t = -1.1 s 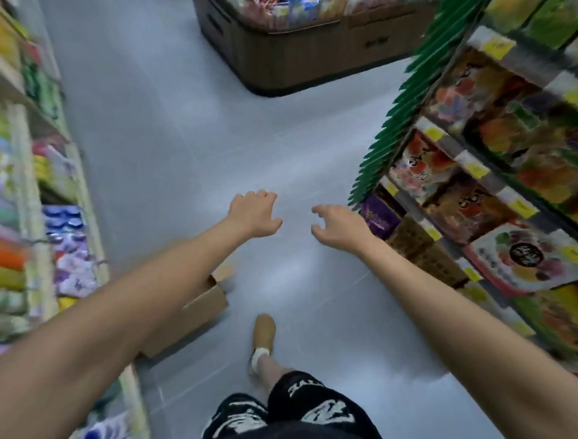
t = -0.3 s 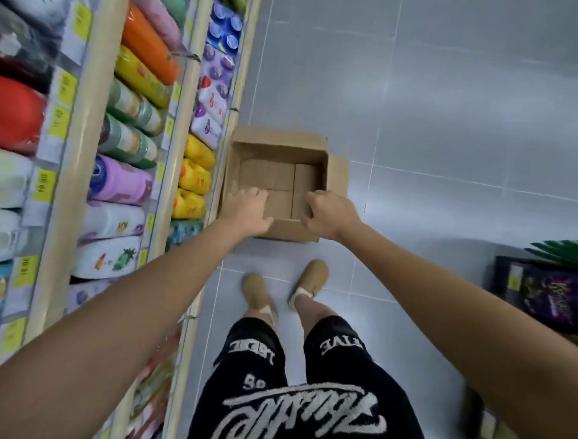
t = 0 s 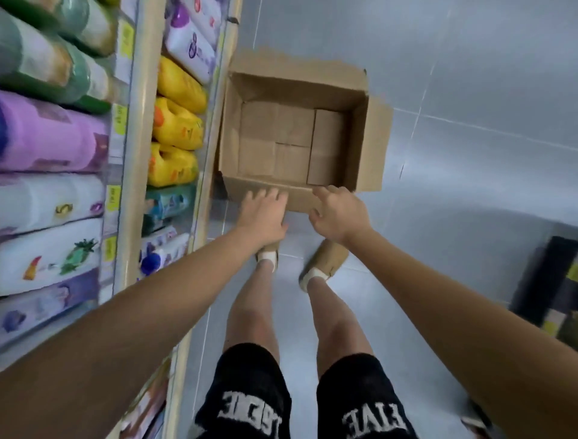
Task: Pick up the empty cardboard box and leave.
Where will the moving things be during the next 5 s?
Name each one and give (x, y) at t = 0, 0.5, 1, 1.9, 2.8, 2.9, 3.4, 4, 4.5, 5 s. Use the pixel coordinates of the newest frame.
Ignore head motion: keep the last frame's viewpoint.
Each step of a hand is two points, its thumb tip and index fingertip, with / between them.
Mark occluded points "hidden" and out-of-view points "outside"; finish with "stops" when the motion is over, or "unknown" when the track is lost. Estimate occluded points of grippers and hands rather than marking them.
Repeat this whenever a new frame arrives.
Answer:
empty brown cardboard box: (298, 134) (307, 143) (311, 135) (389, 226) outside outside outside outside outside outside
left hand: (289, 220)/(283, 192) (273, 192)/(269, 169) (281, 186)/(279, 182) (426, 335)/(435, 296) outside outside outside outside outside outside
right hand: (313, 208)/(317, 194) (293, 191)/(295, 180) (309, 197)/(310, 195) (453, 363)/(472, 356) outside outside outside outside outside outside

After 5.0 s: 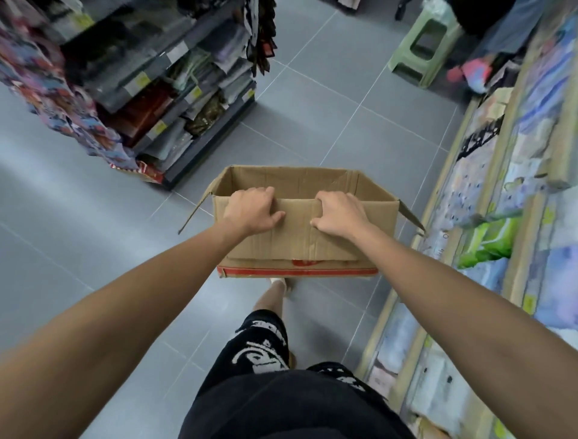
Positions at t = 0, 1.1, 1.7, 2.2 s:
empty brown cardboard box: (301, 217) (281, 74) (259, 122) (246, 140)
left hand: (284, 209)/(269, 202) (280, 90)/(266, 89) (269, 141)/(259, 143) (261, 161)/(255, 162)
right hand: (311, 218)/(320, 210) (293, 79)/(292, 75) (277, 130)/(274, 128) (270, 152)/(268, 149)

